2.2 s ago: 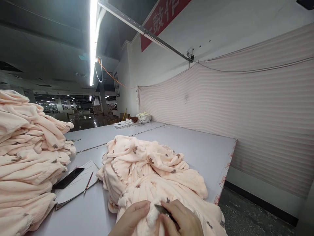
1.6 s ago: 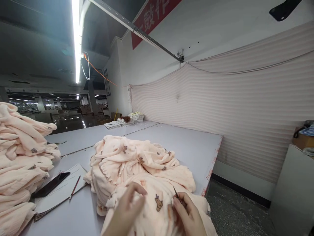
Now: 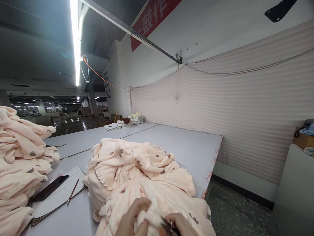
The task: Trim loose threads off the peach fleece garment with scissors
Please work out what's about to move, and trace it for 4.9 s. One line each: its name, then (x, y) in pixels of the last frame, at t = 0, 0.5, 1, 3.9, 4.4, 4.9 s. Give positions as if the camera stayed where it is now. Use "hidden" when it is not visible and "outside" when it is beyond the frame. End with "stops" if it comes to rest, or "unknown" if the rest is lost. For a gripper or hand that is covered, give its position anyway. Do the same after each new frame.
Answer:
peach fleece garment: hidden (153, 209) (154, 209) hidden hidden (157, 220)
small black thread scissors: hidden hidden (163, 212) hidden hidden (194, 222)

